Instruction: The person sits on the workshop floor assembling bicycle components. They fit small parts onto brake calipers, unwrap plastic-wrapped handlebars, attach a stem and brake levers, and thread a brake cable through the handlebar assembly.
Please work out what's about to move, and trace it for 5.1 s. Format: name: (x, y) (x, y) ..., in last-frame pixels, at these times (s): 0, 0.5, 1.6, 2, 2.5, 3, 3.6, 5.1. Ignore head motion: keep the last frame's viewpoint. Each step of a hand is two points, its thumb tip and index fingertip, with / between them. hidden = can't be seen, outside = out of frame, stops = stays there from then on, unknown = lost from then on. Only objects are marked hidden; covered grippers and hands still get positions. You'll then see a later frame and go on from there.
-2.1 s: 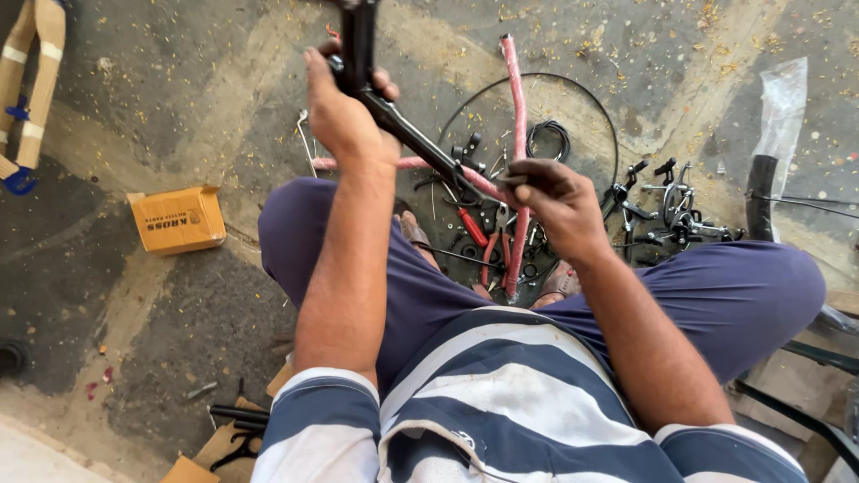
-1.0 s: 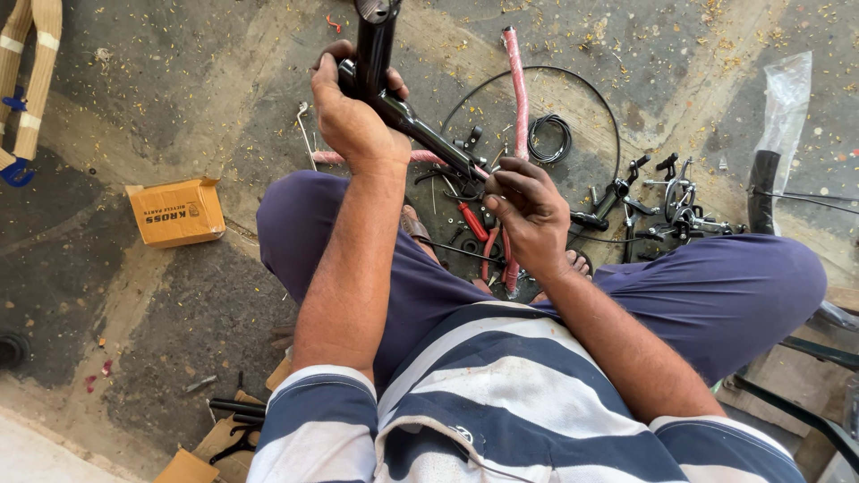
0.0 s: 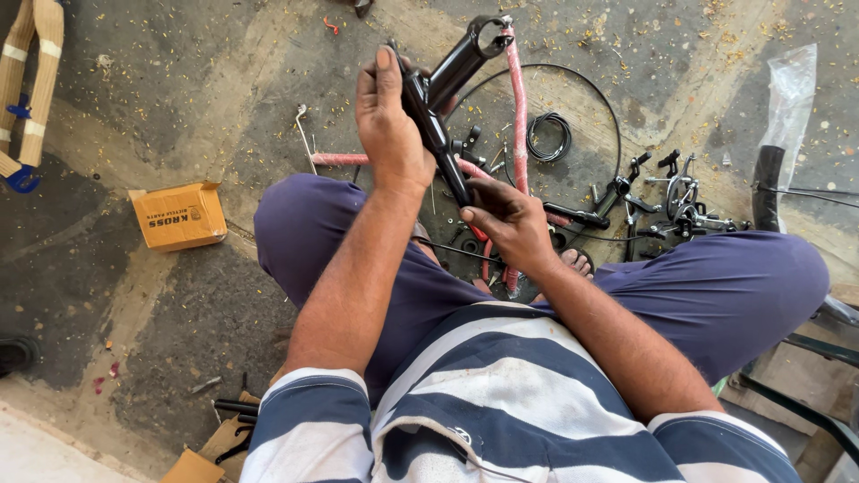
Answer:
black bicycle quill stem: (429, 123) (504, 125) (572, 272) (580, 251) (584, 258) (609, 279) (604, 280) (606, 286)
small metal wedge nut: (474, 201) hidden hidden hidden hidden (528, 211) (517, 218) (516, 228)
left hand: (383, 57)/(403, 71) (520, 167)/(519, 163) (533, 291)/(532, 266) (518, 210)/(525, 209) (527, 192)/(528, 194) (517, 215)/(528, 198) (515, 226)/(528, 209) (518, 237)/(528, 219)
right hand: (466, 215)/(470, 187) (492, 203)/(488, 191) (602, 283)/(607, 257) (636, 269)/(605, 263) (622, 299)/(624, 282) (657, 324)/(661, 311) (663, 321)/(656, 315) (671, 324)/(656, 328)

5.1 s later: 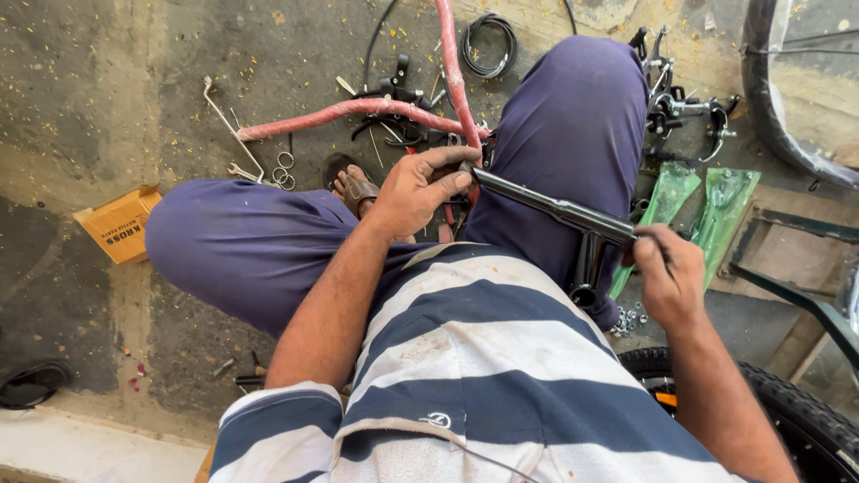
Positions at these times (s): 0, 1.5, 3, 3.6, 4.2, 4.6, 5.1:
black bicycle quill stem: (570, 212) (568, 217) (571, 217) (528, 120) (429, 100) (420, 75) (420, 75)
long black stem bolt: hidden hidden hidden (416, 201) (442, 210) (440, 171) outside
small metal wedge nut: (466, 169) (461, 173) (465, 166) (414, 77) hidden hidden hidden
left hand: (468, 179)/(478, 155) (464, 183)/(476, 160) (464, 180)/(464, 156) (374, 81)/(379, 78) (422, 198)/(426, 198) (429, 172)/(428, 159) (473, 126)/(467, 118)
right hand: (642, 239)/(631, 242) (643, 243)/(636, 252) (636, 245)/(632, 250) (574, 155)/(596, 131) (436, 102)/(445, 84) (465, 182)/(463, 172) outside

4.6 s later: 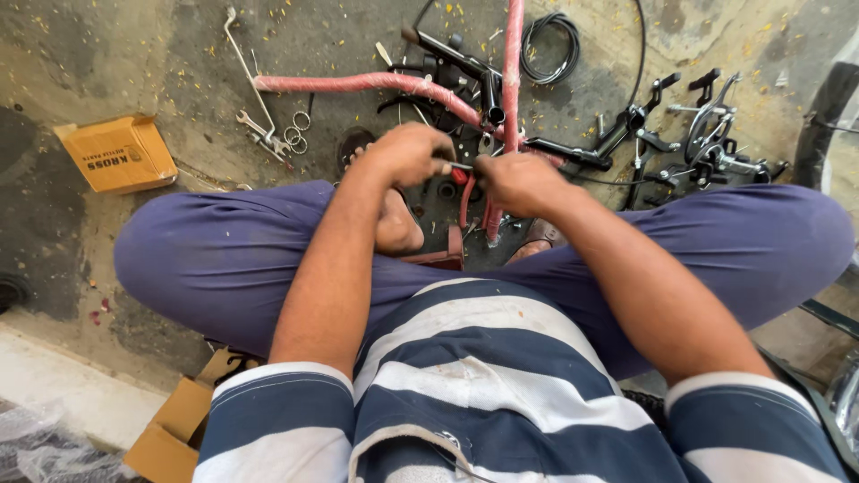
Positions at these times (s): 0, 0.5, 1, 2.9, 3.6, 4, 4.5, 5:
black bicycle quill stem: (588, 157) (588, 157) (598, 148) (318, 106) (212, 40) (213, 57) (251, 97) (259, 112)
long black stem bolt: (460, 166) (736, 32) (666, 14) hidden hidden hidden hidden hidden
left hand: (450, 167)/(452, 152) (506, 128)/(502, 117) (557, 156)/(559, 144) (251, 37)/(273, 45) (187, 14)/(249, 15) outside outside outside
right hand: (485, 186)/(485, 173) (724, 37)/(722, 31) (697, 57)/(705, 37) (456, 190)/(456, 176) (441, 238)/(447, 233) (438, 158)/(437, 138) (476, 161)/(489, 131) (483, 158)/(481, 131)

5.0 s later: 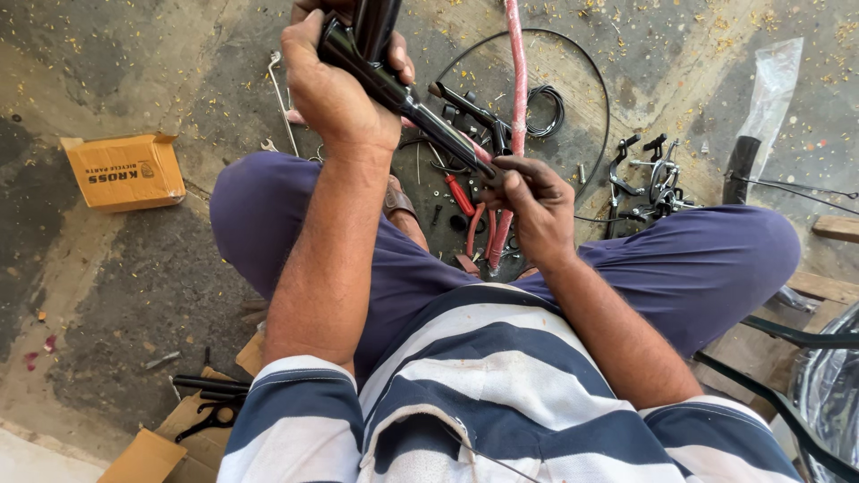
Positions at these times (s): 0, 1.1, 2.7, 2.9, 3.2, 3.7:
black bicycle quill stem: (389, 91) (390, 101) hidden (412, 107) stops
small metal wedge nut: (494, 176) (493, 180) (501, 184) (498, 190) (487, 204) (487, 199)
left hand: (309, 13)/(352, 5) (312, 21)/(361, 22) unknown
right hand: (504, 182)/(501, 161) (508, 187)/(500, 173) (503, 197)/(504, 169) (485, 204)/(491, 188) (491, 208)/(481, 195) (482, 213)/(488, 197)

